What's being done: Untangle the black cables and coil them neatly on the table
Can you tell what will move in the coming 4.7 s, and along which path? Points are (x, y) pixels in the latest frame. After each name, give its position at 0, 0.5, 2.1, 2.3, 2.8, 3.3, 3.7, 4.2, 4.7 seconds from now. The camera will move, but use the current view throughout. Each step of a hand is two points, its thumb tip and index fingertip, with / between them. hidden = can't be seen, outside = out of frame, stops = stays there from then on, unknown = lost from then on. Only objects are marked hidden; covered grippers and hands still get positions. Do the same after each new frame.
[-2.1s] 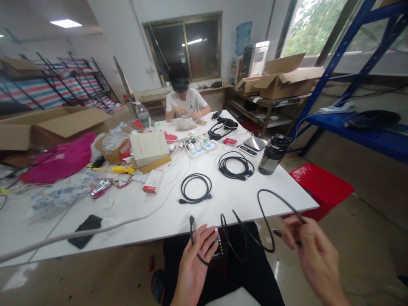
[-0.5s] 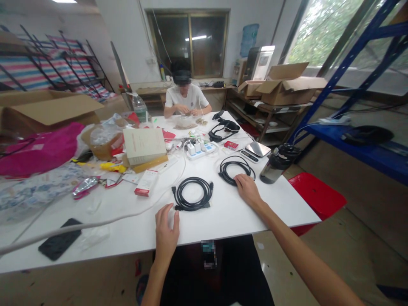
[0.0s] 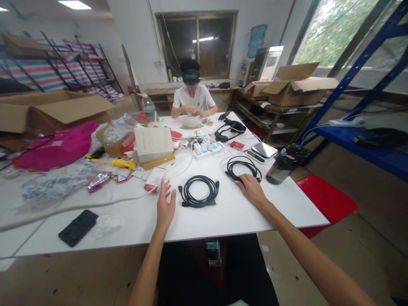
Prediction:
black cable: (243, 169) (246, 169) (280, 236) (277, 251) (226, 255) (238, 250) (214, 190) (200, 189) (200, 186)
left hand: (175, 190)/(163, 179) (184, 215)/(181, 204) (178, 231)/(191, 224) (194, 238)/(208, 235) (206, 247)/(221, 245) (211, 227)/(222, 241) (206, 187)/(203, 196) (190, 191)/(181, 180) (200, 200)/(187, 184)
right hand: (237, 182)/(237, 179) (246, 173)/(247, 172) outside/(391, 236) (343, 253)/(316, 243) unknown

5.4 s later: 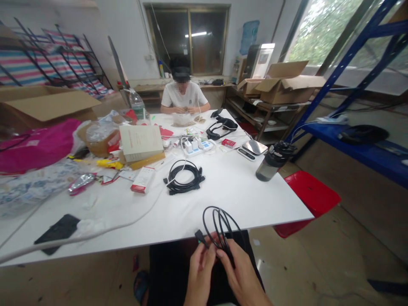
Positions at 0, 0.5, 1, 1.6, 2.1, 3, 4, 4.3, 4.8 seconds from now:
black cable: (185, 177) (185, 177) (185, 177) (185, 177) (185, 177) (210, 177) hidden hidden hidden
black cable: (218, 229) (247, 216) (241, 229) (220, 241) (215, 170) (209, 176) (226, 167) stops
left hand: (215, 244)/(215, 234) (178, 234)/(183, 226) (183, 237)/(190, 229) (189, 201)/(199, 207) (168, 172)/(156, 162) (181, 180)/(180, 173) (168, 173)/(171, 175) (172, 174)/(175, 177) (186, 168)/(185, 168)
right hand: (222, 251)/(217, 243) (359, 237)/(341, 237) (299, 250)/(284, 244) (221, 267)/(219, 259) (207, 185)/(212, 190) (205, 192)/(214, 186) (236, 179)/(239, 176) stops

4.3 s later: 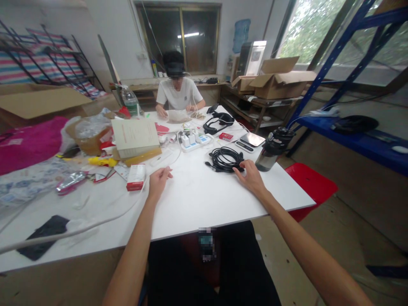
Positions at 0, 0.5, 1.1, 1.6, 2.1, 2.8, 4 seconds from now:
black cable: (225, 159) (225, 159) (223, 160) (223, 154) (223, 154) (219, 126) (235, 146)
left hand: (169, 168)/(172, 172) (184, 162)/(183, 162) (182, 161)/(179, 158) (183, 162)/(182, 161) (183, 163)/(182, 161) (181, 160)/(184, 162) (182, 172)/(185, 163)
right hand: (236, 170)/(239, 168) (234, 170)/(239, 166) (223, 172)/(226, 165) (219, 165)/(225, 159) (225, 157)/(228, 160) (226, 132)/(226, 139) unknown

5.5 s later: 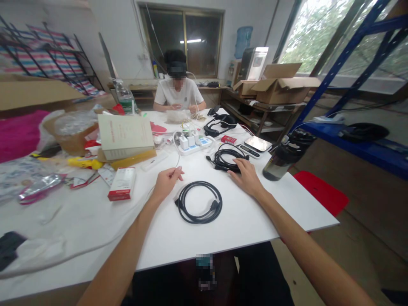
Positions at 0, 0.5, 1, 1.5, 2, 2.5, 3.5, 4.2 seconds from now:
black cable: (228, 158) (228, 158) (229, 160) (236, 146) (201, 179) (239, 164) (196, 192) (199, 191)
left hand: (182, 168)/(184, 176) (176, 164)/(180, 171) (177, 164)/(181, 171) (180, 165)/(183, 168) (182, 174)/(185, 172) (178, 169)/(180, 166) (187, 178)/(190, 167) (192, 181)/(192, 173)
right hand: (230, 171)/(232, 161) (235, 167)/(233, 167) (233, 168)/(236, 168) (238, 152)/(241, 154) (217, 170)/(216, 176) outside/(392, 94) (182, 213)/(190, 204) (192, 215)/(198, 201)

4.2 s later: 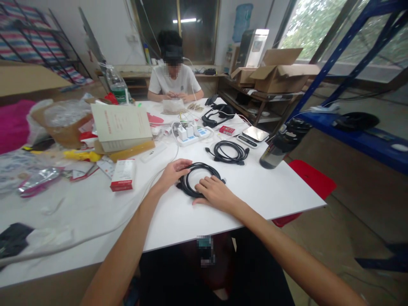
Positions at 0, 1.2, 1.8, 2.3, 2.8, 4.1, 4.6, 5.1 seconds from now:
black cable: (229, 152) (204, 152) (229, 146) (253, 145) (197, 173) stops
black cable: hidden (228, 152) (228, 152) (228, 152) (228, 152) (228, 152) (235, 151) (237, 151)
left hand: (193, 170)/(192, 163) (176, 152)/(190, 163) (184, 162)/(187, 163) (184, 163)/(188, 163) (183, 162)/(187, 164) (186, 160)/(185, 159) (176, 155)/(178, 154) (193, 168)/(193, 173)
right hand: (194, 202)/(199, 189) (203, 163)/(206, 161) (326, 88)/(305, 113) outside (185, 189)/(188, 185) (221, 162)/(226, 158) (226, 159)/(231, 159) (228, 158)/(231, 159)

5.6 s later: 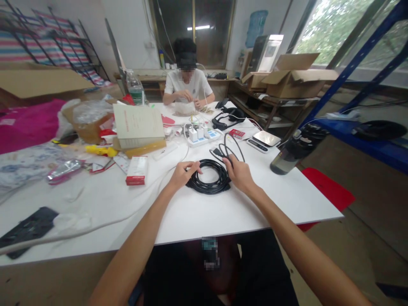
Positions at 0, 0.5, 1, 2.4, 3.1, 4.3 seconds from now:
black cable: (209, 176) (209, 176) (209, 176) (207, 177) (223, 163) (224, 165)
black cable: (228, 151) (226, 156) (262, 127) (205, 175) (222, 161) (225, 162)
black cable: hidden hidden hidden (206, 178) (223, 164) (224, 165)
black cable: hidden hidden hidden (207, 180) (223, 165) (224, 167)
left hand: (200, 163)/(202, 173) (203, 169)/(201, 169) (202, 166)/(201, 168) (197, 161)/(197, 157) (191, 156)/(193, 158) (184, 154)/(187, 156)
right hand: (224, 161)/(225, 163) (244, 123)/(240, 136) unknown

